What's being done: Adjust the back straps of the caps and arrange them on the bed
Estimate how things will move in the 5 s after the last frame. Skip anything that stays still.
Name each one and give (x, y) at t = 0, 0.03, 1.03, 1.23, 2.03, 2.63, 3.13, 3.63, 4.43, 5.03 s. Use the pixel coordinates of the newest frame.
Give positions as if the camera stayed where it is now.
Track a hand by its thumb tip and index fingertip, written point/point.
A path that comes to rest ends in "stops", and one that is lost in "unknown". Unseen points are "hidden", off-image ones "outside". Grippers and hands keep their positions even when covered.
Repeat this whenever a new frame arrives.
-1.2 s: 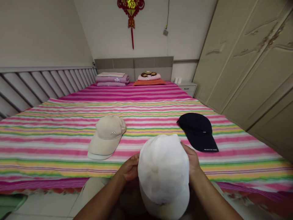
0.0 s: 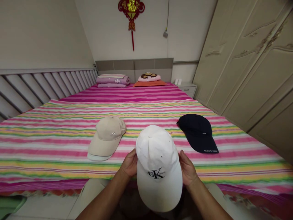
white CK baseball cap: (158, 166) (158, 166) (158, 155) (164, 147) (170, 130) (171, 132) stops
beige baseball cap: (108, 136) (108, 136) (108, 136) (108, 136) (108, 136) (108, 136) (108, 136) (108, 136) (107, 136) (95, 137)
left hand: (140, 148)/(145, 148) (140, 148)/(146, 147) (144, 144)/(155, 146) (140, 141)/(153, 140) (145, 148)/(152, 146) (146, 149)/(152, 148) (146, 150)/(152, 148) (133, 150)/(138, 149) (98, 151)/(97, 148) (87, 158)/(83, 151)
right hand: (179, 150)/(171, 152) (179, 150)/(171, 152) (176, 172)/(171, 162) (181, 163)/(177, 155) (180, 140)/(180, 140) (181, 144)/(186, 143) (184, 150)/(190, 147) (168, 160)/(167, 153) (168, 166)/(166, 162) (168, 166)/(166, 162)

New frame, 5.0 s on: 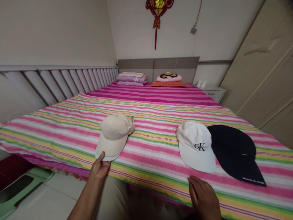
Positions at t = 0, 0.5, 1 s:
left hand: (105, 153)/(102, 145) (107, 152)/(106, 147) (101, 155)/(101, 155)

